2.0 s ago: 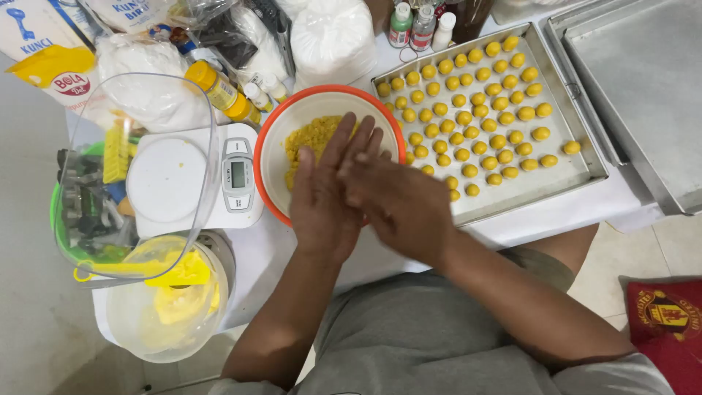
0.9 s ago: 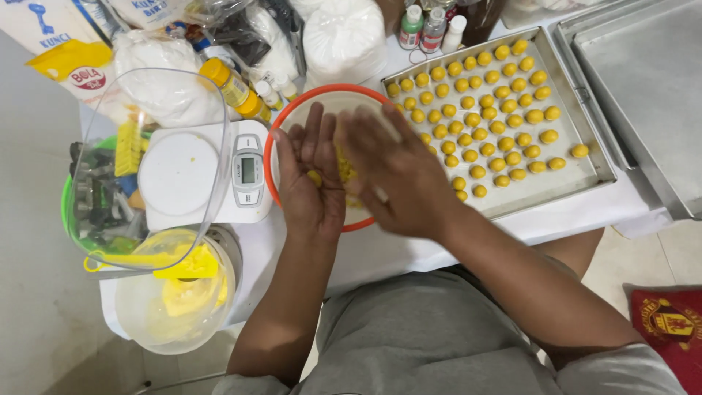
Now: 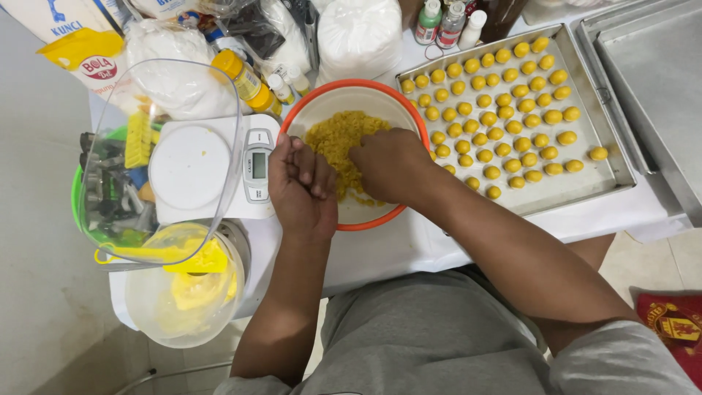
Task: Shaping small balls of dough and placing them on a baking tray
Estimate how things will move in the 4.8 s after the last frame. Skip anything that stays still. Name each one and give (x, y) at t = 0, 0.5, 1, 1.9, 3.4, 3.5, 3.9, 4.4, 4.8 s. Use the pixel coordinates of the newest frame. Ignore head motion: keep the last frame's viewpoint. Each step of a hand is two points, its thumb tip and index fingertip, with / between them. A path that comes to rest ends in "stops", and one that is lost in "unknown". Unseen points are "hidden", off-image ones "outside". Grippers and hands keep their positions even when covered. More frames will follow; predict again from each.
small yellow dough ball: (354, 155) (368, 144) hidden hidden hidden hidden hidden hidden hidden
left hand: (283, 137)/(298, 147) (375, 160)/(358, 140) (351, 159)/(358, 149) (291, 130)/(333, 105) (327, 180)/(369, 135) (355, 194)/(384, 157) (347, 207)/(375, 164) (353, 234)/(394, 215) (376, 164)/(450, 138)
right hand: (368, 178)/(369, 168) (373, 143)/(373, 133) (383, 139)/(376, 131) (337, 215)/(318, 183) (327, 243)/(300, 183) (315, 261)/(285, 188) (319, 274)/(285, 201) (336, 287)/(298, 215) (344, 305)/(294, 230)

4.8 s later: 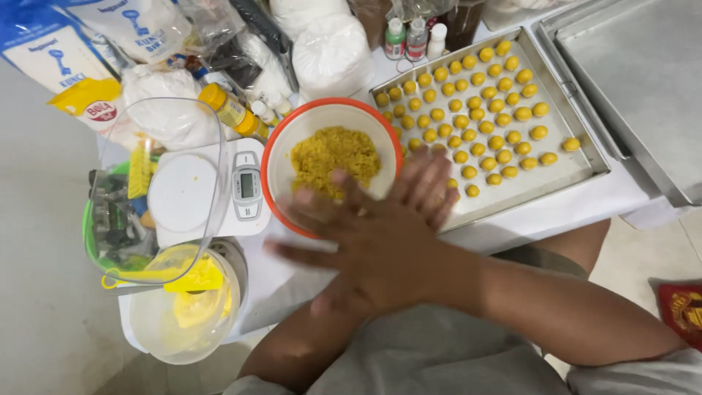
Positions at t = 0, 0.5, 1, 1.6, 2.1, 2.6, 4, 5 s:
small yellow dough ball: hidden hidden (369, 208) (489, 201) (454, 216) stops
left hand: (352, 177)/(422, 147) (346, 170)/(402, 144) (320, 157)/(377, 132) (307, 158)/(349, 146) (321, 172)/(348, 164) (336, 190)/(351, 184) (320, 205)/(329, 196) (368, 183)/(377, 155)
right hand: (321, 309)/(274, 243) (325, 283)/(283, 230) (374, 219)/(361, 190) (494, 214)/(487, 188) (453, 220)/(455, 211) (456, 217)/(452, 206) (455, 210)/(446, 196) (459, 214)/(454, 191)

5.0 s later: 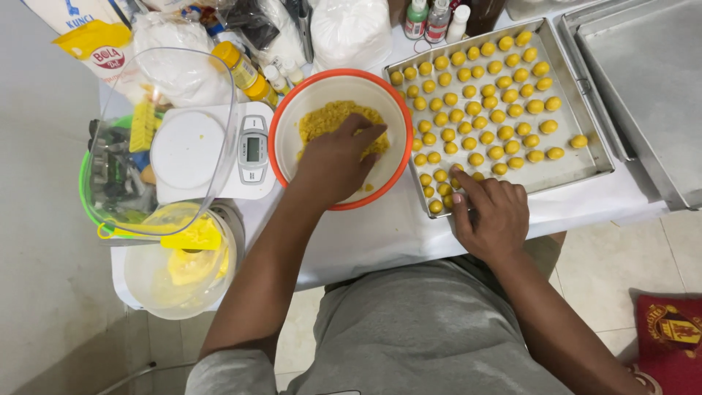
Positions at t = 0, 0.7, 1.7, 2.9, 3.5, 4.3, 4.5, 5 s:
left hand: (370, 156)/(381, 129) (377, 152)/(378, 135) (353, 153)/(357, 138) (307, 131)/(299, 116) (306, 132)/(304, 127) stops
right hand: (457, 195)/(454, 172) (457, 195)/(453, 173) (425, 168)/(418, 142) (346, 181)/(350, 181) (330, 197)/(343, 195) (336, 196)/(347, 192) (335, 195)/(338, 182) (335, 195)/(349, 198)

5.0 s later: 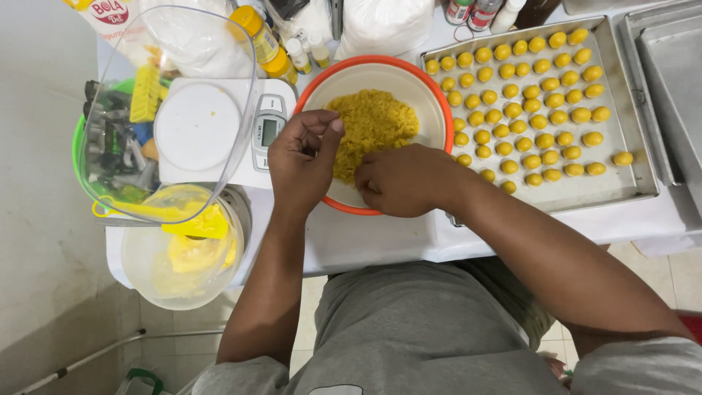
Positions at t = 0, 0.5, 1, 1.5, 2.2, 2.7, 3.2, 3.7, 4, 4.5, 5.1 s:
small yellow dough ball: hidden hidden hidden hidden hidden hidden (375, 135) (401, 139) (402, 146) (372, 139) (356, 129)
left hand: (337, 126)/(335, 120) (336, 124)/(334, 119) (339, 124)/(335, 120) (315, 106)/(319, 88) (329, 113)/(370, 78) (397, 140)/(409, 141) (366, 135)/(394, 131) (402, 150)/(397, 127) (404, 156)/(399, 133) (372, 142)/(369, 123) (355, 134)/(356, 109)
right hand: (361, 195)/(374, 196) (374, 197)/(371, 190) (376, 197)/(370, 195) (366, 143)/(352, 129) (347, 128)/(321, 81) (354, 96)/(334, 37) (404, 138)/(389, 124) (413, 144)/(414, 127) (417, 147)/(416, 138) (402, 151)/(398, 137) (426, 144)/(403, 129)

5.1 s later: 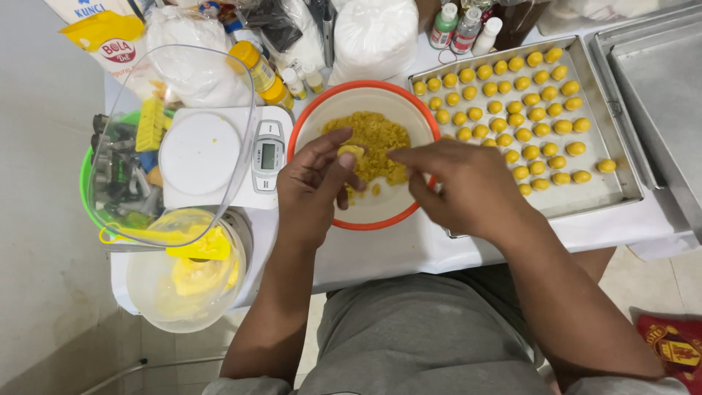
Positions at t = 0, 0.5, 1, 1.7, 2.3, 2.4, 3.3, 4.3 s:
small yellow dough ball: (350, 153) hidden hidden hidden hidden hidden (392, 169) hidden
left hand: (349, 157)/(349, 134) (309, 141)/(366, 106) (287, 140)/(351, 94) (299, 156)/(362, 109) (322, 155)/(390, 113) (331, 149)/(398, 108) (336, 119)/(392, 82) (338, 138)/(402, 103)
right hand: (415, 164)/(393, 151) (370, 211)/(354, 189) (372, 253)/(345, 213) (386, 274)/(354, 240) (408, 246)/(385, 214) (396, 278)/(366, 244) (422, 195)/(389, 168) (401, 239)/(370, 213)

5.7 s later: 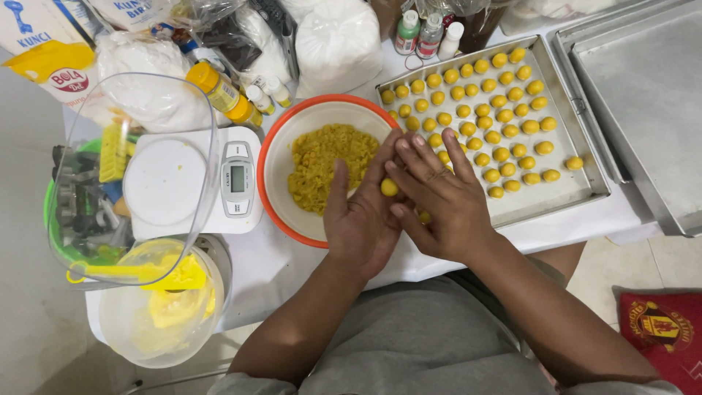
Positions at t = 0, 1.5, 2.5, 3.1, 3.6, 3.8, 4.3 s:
small yellow dough ball: (388, 188) (468, 221) (468, 221) (468, 221) hidden hidden hidden
small pinch of yellow dough: hidden hidden (371, 212) (346, 186) (312, 194) (311, 195) (323, 191)
left hand: (340, 161)/(399, 131) (349, 207)/(352, 202) (362, 210)/(370, 212) (338, 194)/(345, 180) (305, 204)/(309, 191) (305, 204)/(309, 191) (319, 200)/(321, 187)
right hand: (400, 201)/(388, 169) (486, 219)/(484, 210) (492, 219)/(489, 214) (438, 203)/(434, 199) (371, 169)/(375, 171) (371, 178)/(363, 169) (367, 177)/(363, 166)

